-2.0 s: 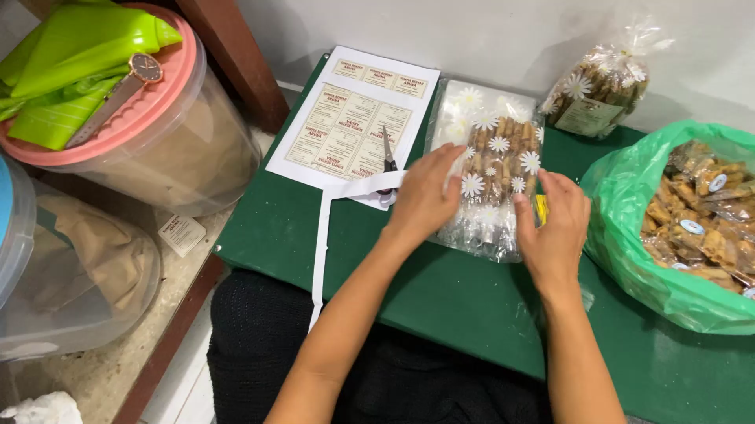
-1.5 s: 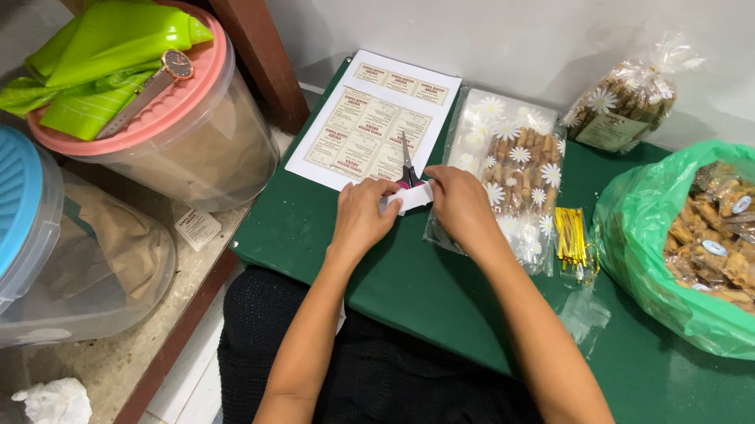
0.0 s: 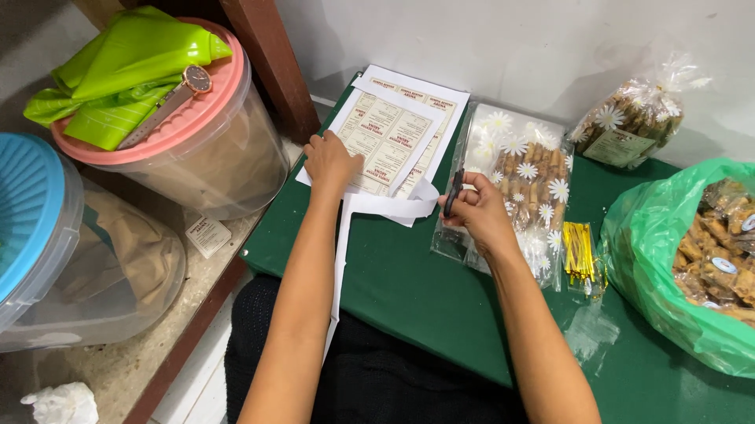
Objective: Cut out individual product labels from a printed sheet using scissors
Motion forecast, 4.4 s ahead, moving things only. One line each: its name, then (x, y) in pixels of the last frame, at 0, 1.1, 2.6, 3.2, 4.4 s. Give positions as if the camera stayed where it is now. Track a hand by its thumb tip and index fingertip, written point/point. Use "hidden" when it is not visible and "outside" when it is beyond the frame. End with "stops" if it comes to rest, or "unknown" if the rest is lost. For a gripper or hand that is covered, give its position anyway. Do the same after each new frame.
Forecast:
black-handled scissors: (454, 191) (594, 183) (633, 218) (631, 225) (531, 219)
partly cut sheet of four labels: (380, 141) (505, 86) (531, 167) (516, 149) (465, 112)
left hand: (360, 158)/(326, 136) (471, 134)/(463, 122) (508, 171)/(507, 153) (506, 172)/(502, 160) (464, 144)/(455, 126)
right hand: (438, 200)/(454, 181) (522, 187)/(554, 177) (564, 210)/(600, 217) (575, 210)/(609, 216) (510, 254)/(522, 226)

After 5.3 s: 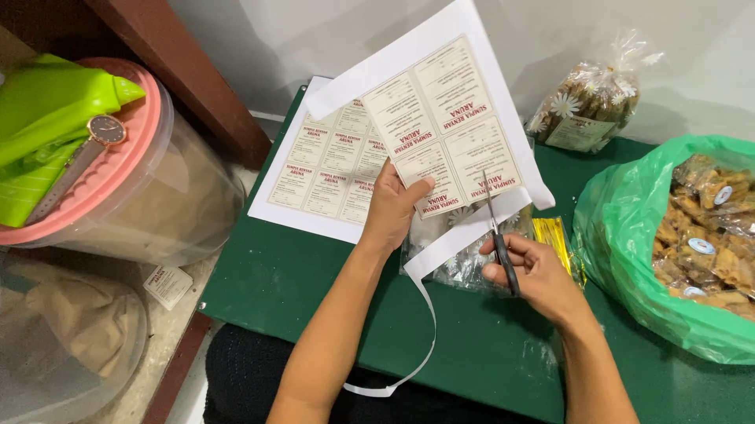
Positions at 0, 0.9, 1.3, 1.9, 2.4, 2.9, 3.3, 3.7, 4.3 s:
partly cut sheet of four labels: (441, 137) (448, 135) (465, 159) (443, 133) (443, 131) (444, 137) (448, 141) stops
left hand: (435, 179)/(419, 150) (448, 179)/(433, 161) (445, 180)/(444, 179) (435, 172)/(427, 159) (439, 178)/(432, 167) (444, 179)/(438, 170) (447, 183)/(442, 172) stops

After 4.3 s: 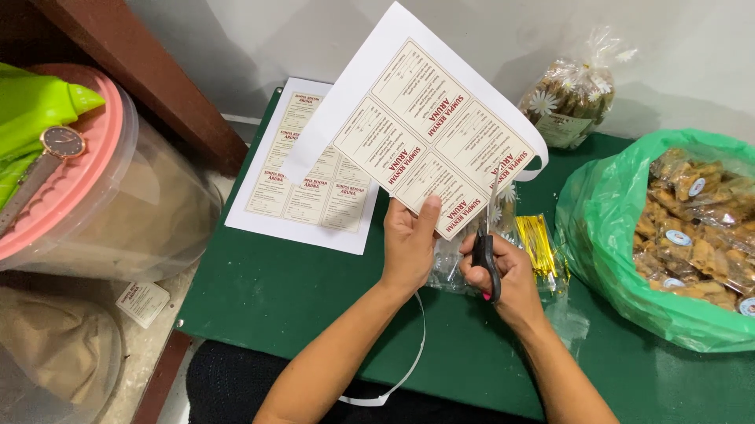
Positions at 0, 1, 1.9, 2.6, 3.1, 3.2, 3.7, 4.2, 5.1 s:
right hand: (464, 270)/(463, 249) (475, 269)/(463, 245) (472, 268)/(460, 246) (470, 267)/(462, 246) (464, 268)/(464, 247) (464, 271)/(464, 249) (465, 274)/(468, 252) (470, 281)/(472, 263) (463, 287)/(463, 263)

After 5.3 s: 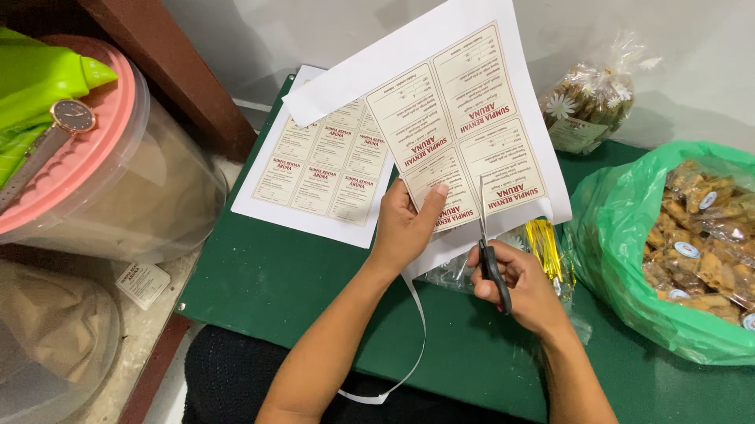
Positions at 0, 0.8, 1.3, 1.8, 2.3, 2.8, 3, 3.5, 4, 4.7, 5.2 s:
left hand: (444, 185)/(437, 172) (446, 191)/(438, 170) (447, 191)/(441, 171) (448, 194)/(443, 175) (445, 194)/(441, 174) (445, 197)/(440, 175) (448, 195)/(443, 175) stops

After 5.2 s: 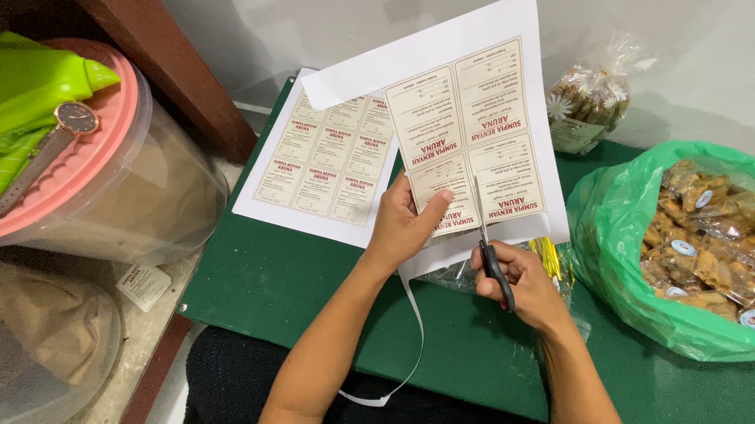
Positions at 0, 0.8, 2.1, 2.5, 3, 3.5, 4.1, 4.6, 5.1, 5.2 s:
partly cut sheet of four labels: (466, 145) (471, 143) (474, 150) (473, 149) (475, 151) stops
left hand: (452, 197)/(442, 164) (461, 205)/(448, 148) (463, 213)/(448, 151) (461, 214)/(448, 152) (464, 213)/(452, 152) stops

